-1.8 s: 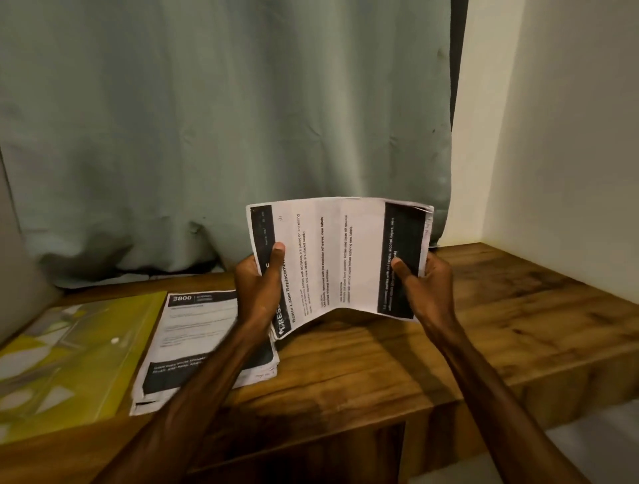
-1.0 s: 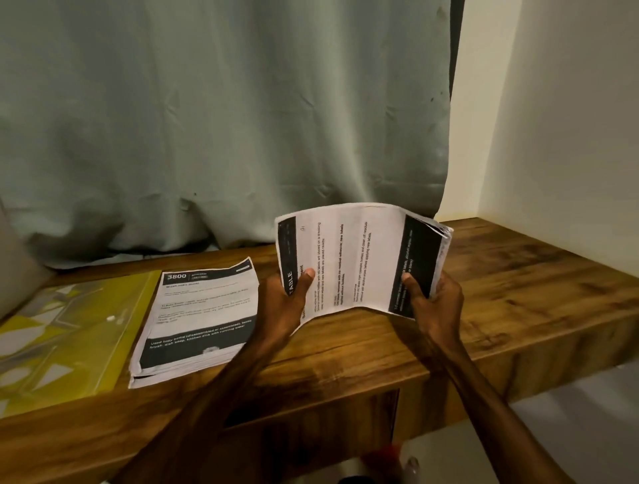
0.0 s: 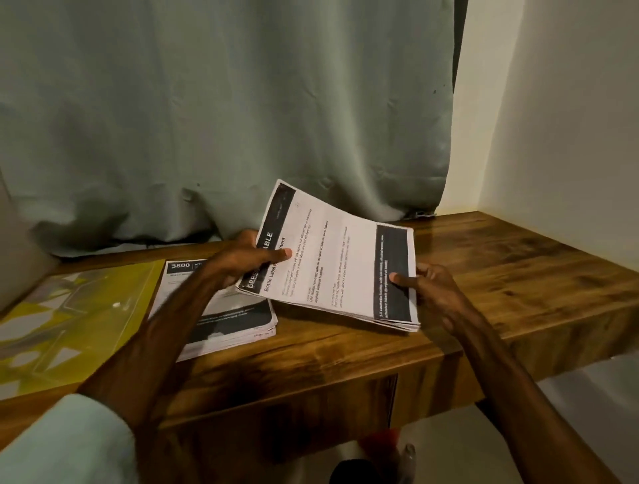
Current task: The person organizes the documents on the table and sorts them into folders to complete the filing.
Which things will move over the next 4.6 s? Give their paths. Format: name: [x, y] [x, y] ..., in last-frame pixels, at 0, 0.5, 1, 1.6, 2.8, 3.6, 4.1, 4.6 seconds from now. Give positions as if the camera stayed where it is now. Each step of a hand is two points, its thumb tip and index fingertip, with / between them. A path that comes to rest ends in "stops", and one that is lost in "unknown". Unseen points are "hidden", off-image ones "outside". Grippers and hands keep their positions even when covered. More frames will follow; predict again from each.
"Dressing Table" paper packet: [332, 261] [320, 304] [328, 318] [331, 314] stops
left hand: [289, 256]/[288, 247] [282, 281]/[285, 271] [296, 287]/[298, 279] [314, 249]/[311, 252] [317, 234]/[323, 228] [320, 233]/[323, 229] [319, 235]/[322, 237] [319, 234]/[321, 230]
right hand: [392, 275]/[395, 267] [329, 259]/[340, 240] [318, 246]/[315, 245] [324, 244]/[323, 240] [325, 241]/[326, 232] stops

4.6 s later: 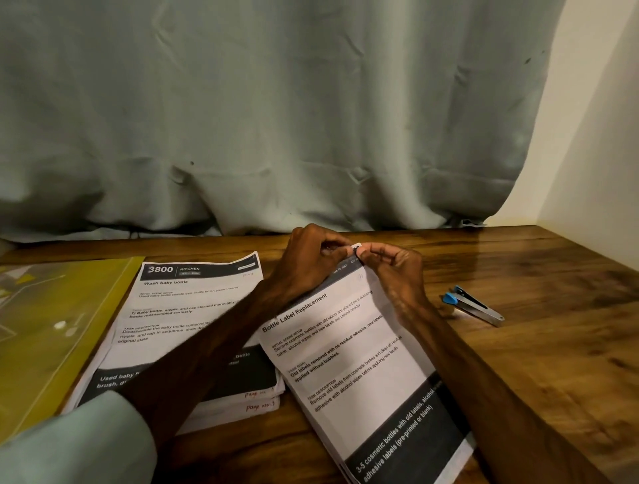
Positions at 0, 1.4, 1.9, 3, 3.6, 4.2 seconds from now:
blue and silver stapler: [472, 306] [471, 307] [428, 269] [378, 254] [371, 252] [369, 254]
left hand: [350, 248]/[353, 241] [349, 255]/[347, 255] stops
right hand: [361, 255]/[359, 247] [443, 296]/[463, 291] [426, 266]/[419, 268] [373, 260]/[367, 240] [369, 256]/[361, 239] [364, 259]/[360, 240]

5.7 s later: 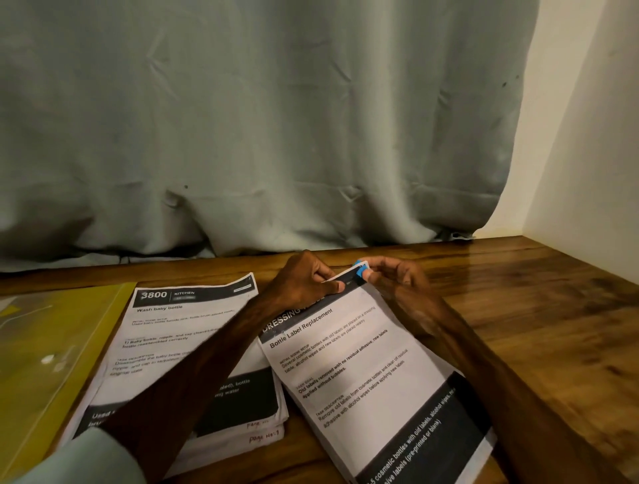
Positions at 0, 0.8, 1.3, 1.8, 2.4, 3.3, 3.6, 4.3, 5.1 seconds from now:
"Dressing Table" paper packet: [365, 377] [364, 372] [367, 379] [341, 362] [289, 304] [205, 351] [221, 353] [330, 339] [339, 340]
blue and silver stapler: [369, 270] [404, 297] hidden hidden [415, 301] stops
left hand: [345, 284]/[342, 287] [349, 278]/[349, 263] [350, 285]/[347, 283] [317, 262]/[314, 263] [218, 282]/[229, 285] [146, 363]/[122, 334] [165, 370]/[144, 319] [278, 351]/[270, 317] [288, 351]/[276, 344]
right hand: [366, 273]/[359, 263] [395, 298]/[395, 297] [360, 283]/[356, 276] [357, 290]/[345, 282] [317, 253]/[313, 257] [235, 337]/[249, 308] [251, 346]/[260, 310] [360, 332]/[382, 312] [348, 329]/[353, 308]

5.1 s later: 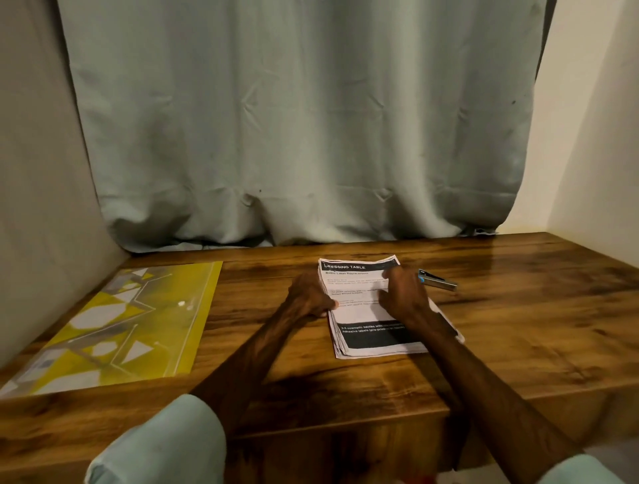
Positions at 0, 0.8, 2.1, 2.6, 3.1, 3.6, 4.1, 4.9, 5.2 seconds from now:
yellow patterned plastic folder: [128, 321] [152, 320] [215, 328] [210, 326] [217, 326] [218, 324] [209, 328] [209, 315] [209, 316]
left hand: [337, 306]/[328, 302] [206, 316]/[180, 312] [198, 300]/[202, 297] [210, 293]/[204, 292] [215, 308]/[216, 302] [224, 306]/[220, 298] [248, 314]/[219, 301] [226, 315]/[232, 295] [238, 301]/[234, 275]
right hand: [381, 293]/[385, 279] [231, 322]/[225, 321] [228, 301]/[230, 294] [227, 301]/[229, 304] [216, 302]/[221, 291] [263, 291]/[267, 287] [271, 316]/[268, 309] [263, 311]/[266, 299] [263, 312]/[266, 299]

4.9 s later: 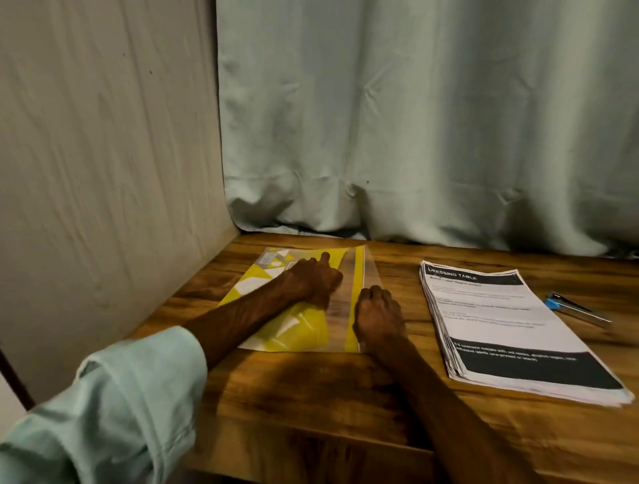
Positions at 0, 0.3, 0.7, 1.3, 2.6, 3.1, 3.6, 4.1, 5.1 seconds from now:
"Dressing Table" paper packet: [502, 321] [502, 321] [502, 321] [502, 321] [488, 308] [488, 313] [500, 306] [497, 320] [493, 316]
left hand: [327, 304]/[333, 284] [343, 292]/[338, 266] [331, 303]/[334, 284] [336, 290]/[337, 278] [344, 289]/[344, 275] [344, 292]/[342, 277] [344, 292]/[341, 277] [344, 292]/[341, 278] [338, 289]/[339, 278]
right hand: [363, 307]/[366, 295] [364, 308]/[366, 294] [373, 303]/[372, 283] [487, 301]/[515, 298] [522, 291]/[536, 293] [533, 290]/[525, 285] [549, 290]/[539, 278] [543, 303]/[551, 299] [517, 307]/[525, 306]

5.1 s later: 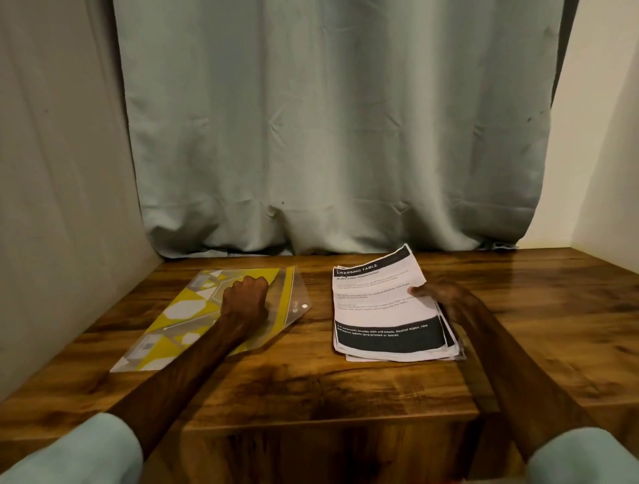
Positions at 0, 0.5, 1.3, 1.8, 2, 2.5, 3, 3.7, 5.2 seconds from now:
"Dressing Table" paper packet: [386, 305] [361, 242] [287, 292] [259, 309] [259, 308] [192, 319] [199, 324] stops
"3800 Kitchen" paper packet: hidden [387, 311] [387, 311] [387, 311] [387, 311] [387, 311] [387, 311] [387, 307] [292, 305]
yellow patterned plastic folder: [217, 314] [220, 313] [199, 316] [209, 318] [208, 318] [204, 320] [209, 321] [212, 319] [208, 326]
left hand: [258, 301]/[259, 291] [259, 306]/[258, 291] [242, 300]/[251, 285] [245, 301]/[254, 284] [243, 299]/[252, 282] [239, 304]/[248, 287] [252, 316]/[256, 301] [252, 315]/[257, 298] [256, 300]/[261, 284]
right hand: [405, 295]/[413, 294] [394, 251]/[393, 243] [326, 278]/[324, 277] [280, 290]/[275, 290] [281, 300]/[284, 295] [256, 297]/[267, 297] [396, 311]/[417, 305] [411, 288]/[415, 291] [331, 292]/[326, 287]

